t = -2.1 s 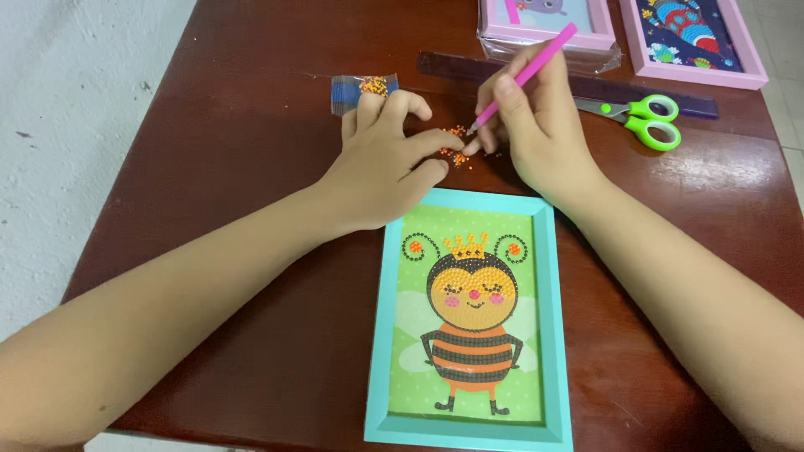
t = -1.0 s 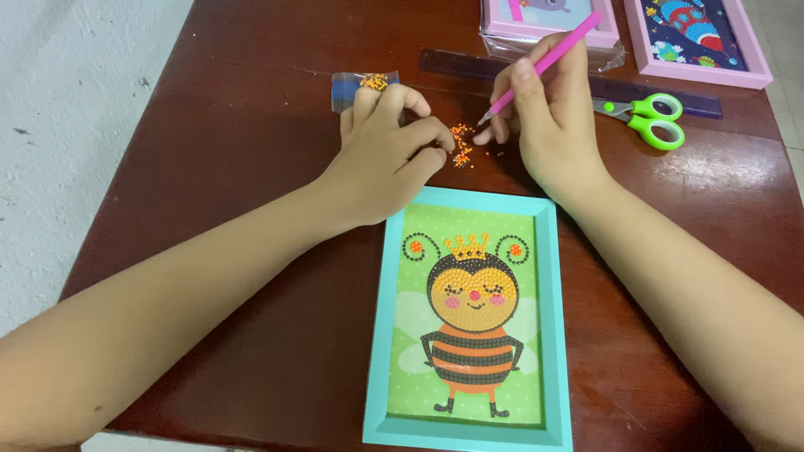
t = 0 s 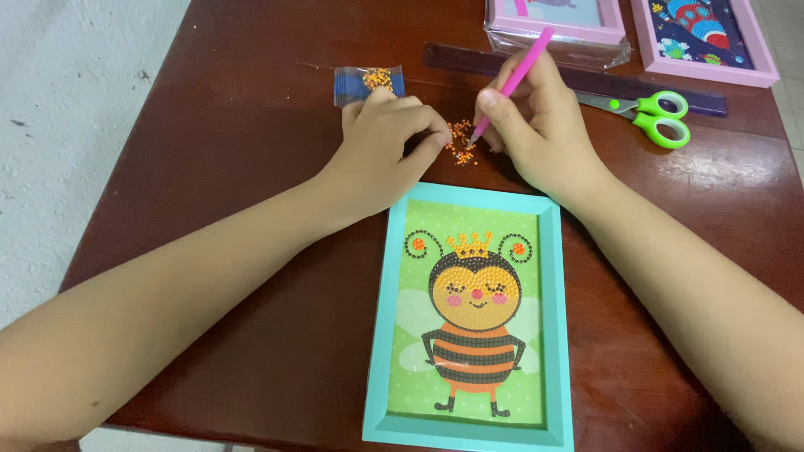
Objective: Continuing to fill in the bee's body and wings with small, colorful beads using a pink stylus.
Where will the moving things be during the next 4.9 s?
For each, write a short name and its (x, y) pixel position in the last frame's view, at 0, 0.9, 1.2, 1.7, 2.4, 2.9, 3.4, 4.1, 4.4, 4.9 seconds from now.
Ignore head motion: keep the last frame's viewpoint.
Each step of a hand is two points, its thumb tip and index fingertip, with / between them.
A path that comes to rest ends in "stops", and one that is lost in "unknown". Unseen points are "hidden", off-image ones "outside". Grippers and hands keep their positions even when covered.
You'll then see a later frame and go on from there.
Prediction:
pink stylus: (511, 85) (460, 213) (457, 216) (454, 220) (453, 221) (456, 223) (476, 188) (533, 75) (552, 37) (536, 57)
left hand: (441, 132)/(446, 149) (440, 147)/(436, 148) (441, 145)/(437, 149) (437, 145)/(438, 152) (441, 147)/(438, 152) (441, 143)/(439, 150) (447, 146)/(439, 147) (445, 195)/(431, 191) (445, 195)/(433, 192) (424, 149)/(409, 164)
right hand: (484, 90)/(499, 95) (430, 256)/(447, 243) (429, 259)/(441, 248) (428, 261)/(437, 250) (426, 262)/(438, 253) (429, 261)/(434, 258) (444, 226)/(460, 218) (599, 20)/(603, 38) (547, 37)/(569, 25) (506, 72)/(524, 61)

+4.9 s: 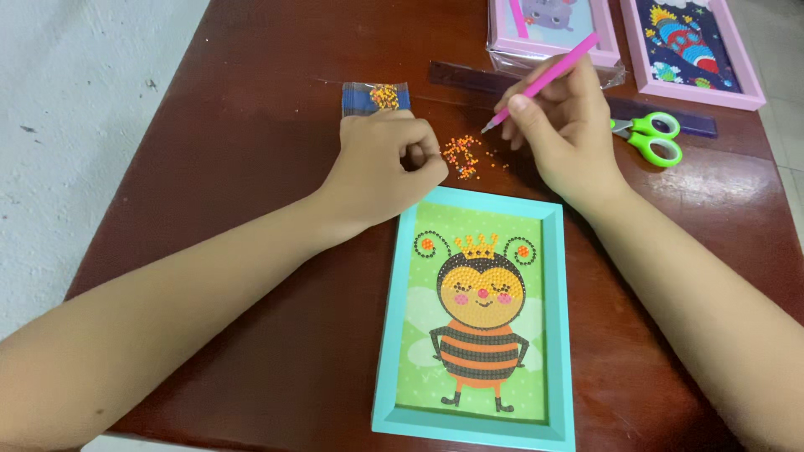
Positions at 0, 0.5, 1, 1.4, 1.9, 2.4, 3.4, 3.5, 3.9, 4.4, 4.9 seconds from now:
pink stylus: (540, 83) (525, 91) (519, 94) (534, 83) (570, 154) (572, 221) (509, 265) stops
left hand: (435, 163)/(421, 177) (441, 160)/(436, 171) (440, 160)/(433, 172) (438, 167)/(436, 180) (438, 175)/(437, 185) (462, 189)/(447, 185) (461, 194)/(454, 186) stops
right hand: (513, 96)/(530, 86) (498, 107)/(515, 97) (494, 112)/(508, 101) (509, 96)/(527, 87) (546, 171)/(555, 155) (533, 243)/(550, 224) (473, 285)/(477, 265) (474, 284)/(475, 264) (474, 285)/(476, 265) (473, 283)/(470, 268) (470, 282)/(459, 273)

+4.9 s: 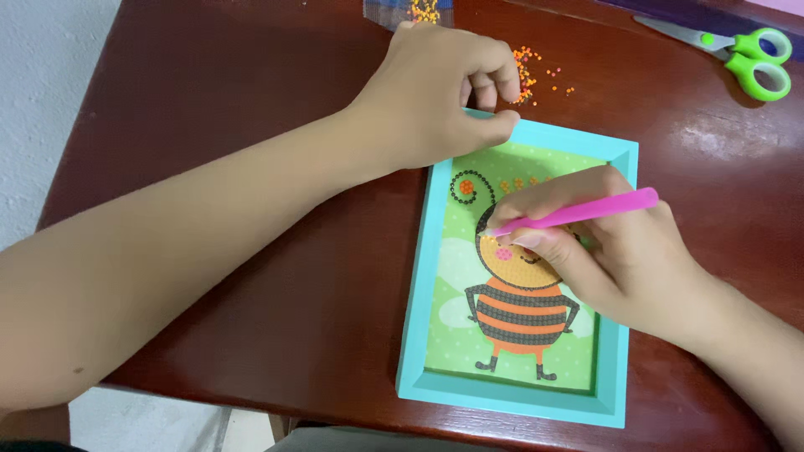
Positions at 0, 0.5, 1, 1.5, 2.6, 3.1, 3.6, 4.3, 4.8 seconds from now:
pink stylus: (572, 215) (572, 214) (570, 214) (570, 213) (569, 219) (569, 215) (612, 181) (632, 1) outside
left hand: (508, 123)/(503, 111) (507, 122)/(502, 113) (504, 123)/(502, 113) (508, 123)/(502, 112) (508, 123)/(501, 113) (507, 123)/(501, 115) (503, 125)/(498, 110) (448, 132)/(452, 113) (448, 126)/(471, 120)
right hand: (522, 229)/(505, 218) (523, 228)/(506, 218) (521, 226)/(503, 224) (518, 226)/(502, 225) (524, 232)/(505, 220) (512, 226)/(500, 234) (558, 209)/(577, 187) (600, 4)/outside (574, 0)/outside

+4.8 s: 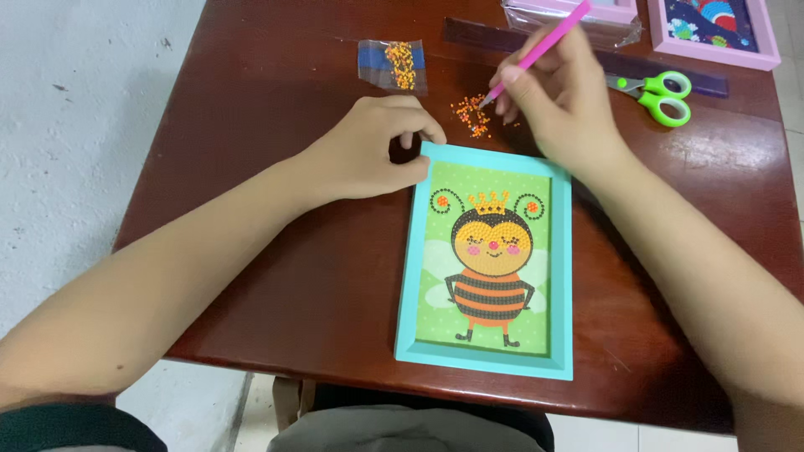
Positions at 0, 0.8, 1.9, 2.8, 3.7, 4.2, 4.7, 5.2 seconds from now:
pink stylus: (534, 55) (513, 76) (538, 204) (510, 216) stops
left hand: (422, 160)/(439, 155) (420, 163)/(440, 156) (438, 164)/(442, 159) stops
right hand: (506, 69)/(523, 60) (485, 94)/(503, 86) (505, 223)/(514, 208) (476, 232)/(485, 223) stops

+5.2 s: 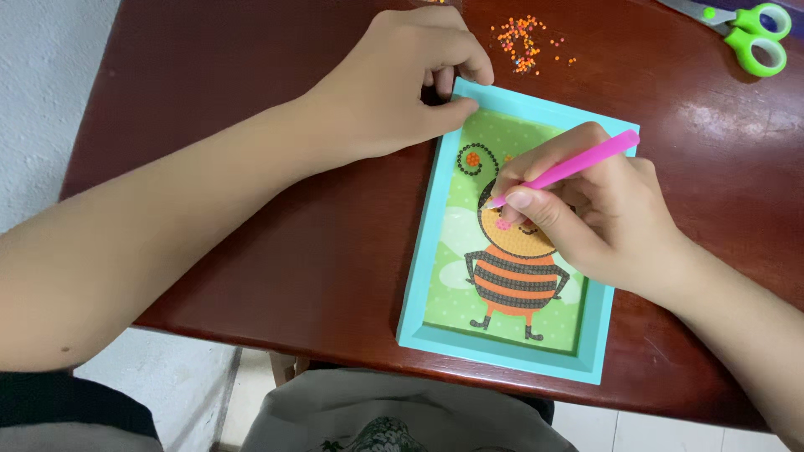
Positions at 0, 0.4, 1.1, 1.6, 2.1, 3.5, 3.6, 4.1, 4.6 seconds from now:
pink stylus: (562, 171) (570, 171) (597, 159) (597, 155) (607, 146) outside outside outside outside
left hand: (467, 100)/(480, 93) (469, 100)/(479, 92) (490, 182)/(470, 193) (486, 189)/(458, 207) (473, 182)/(449, 194) outside (354, 2)/outside (471, 120)/(491, 100) (469, 118)/(487, 109)
right hand: (515, 190)/(527, 178) (521, 191)/(535, 178) (543, 180)/(562, 164) (543, 174)/(564, 162) (556, 166)/(572, 155) outside outside outside outside

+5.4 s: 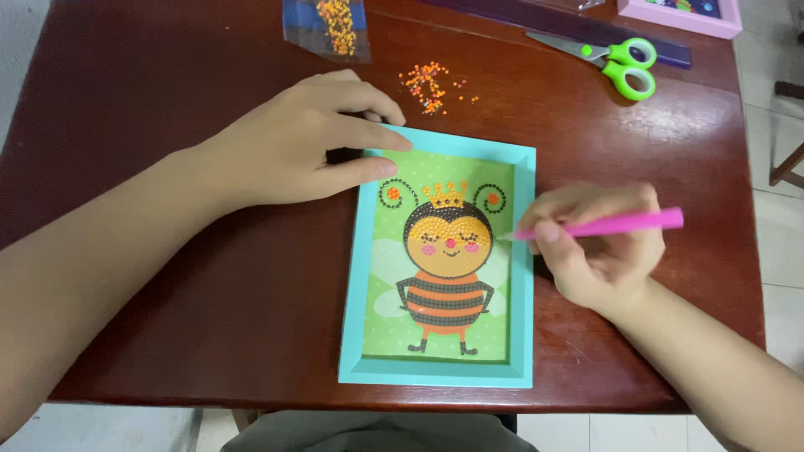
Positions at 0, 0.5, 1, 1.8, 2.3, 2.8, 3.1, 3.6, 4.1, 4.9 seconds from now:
pink stylus: (593, 227) (577, 240) (572, 238) (565, 235) (572, 208) (576, 201) (598, 154) (543, 51) (530, 58) (615, 194)
left hand: (392, 167)/(407, 157) (386, 163)/(402, 154) (385, 164)/(401, 152) (390, 164)/(405, 151) (385, 160)/(401, 147) (387, 160)/(402, 145) (383, 154)/(400, 142) (381, 146)/(396, 140) (378, 135)/(391, 136) (379, 125)/(391, 126)
right hand: (546, 224)/(581, 222) (534, 228)/(555, 256) (532, 228)/(552, 240) (528, 228)/(543, 232) (535, 206)/(555, 209) (538, 201)/(558, 202) (570, 152)/(594, 149) (518, 47)/(533, 51) (502, 53)/(517, 61) (588, 194)/(606, 193)

